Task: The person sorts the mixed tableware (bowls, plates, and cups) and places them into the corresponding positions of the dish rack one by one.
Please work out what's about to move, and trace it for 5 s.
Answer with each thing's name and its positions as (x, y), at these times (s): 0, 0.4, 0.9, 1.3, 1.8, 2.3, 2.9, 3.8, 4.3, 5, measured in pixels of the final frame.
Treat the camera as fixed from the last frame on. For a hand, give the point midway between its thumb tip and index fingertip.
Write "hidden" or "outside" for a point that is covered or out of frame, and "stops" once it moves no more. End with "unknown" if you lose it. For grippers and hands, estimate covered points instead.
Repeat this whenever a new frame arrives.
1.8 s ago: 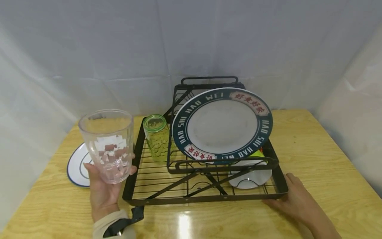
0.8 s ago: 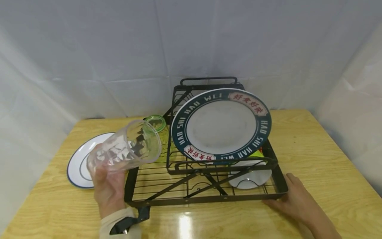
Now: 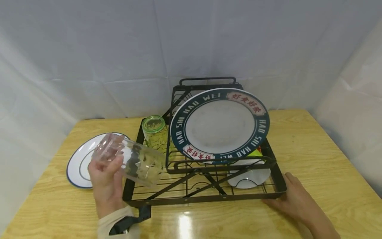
clear textured plastic cup: (133, 160) (143, 163) (148, 165) (149, 166) stops
white plate with thin blue rim and central Chinese characters: (93, 158) (93, 158) (93, 158) (93, 158) (93, 158) (101, 161) (101, 161) (97, 158) (99, 156) (89, 146)
left hand: (115, 144) (137, 146) (143, 149) (146, 152) (139, 149) (91, 177) (95, 177) (90, 173) (91, 171) (83, 162)

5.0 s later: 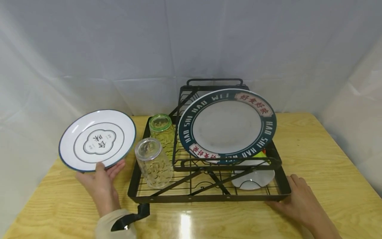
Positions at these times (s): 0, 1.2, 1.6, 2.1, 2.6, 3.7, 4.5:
white plate with thin blue rim and central Chinese characters: (99, 141) (86, 104) (79, 98) (89, 92) (91, 90) (155, 80) (201, 98)
left hand: (90, 157) (73, 130) (67, 130) (72, 126) (75, 125) (123, 119) (155, 122)

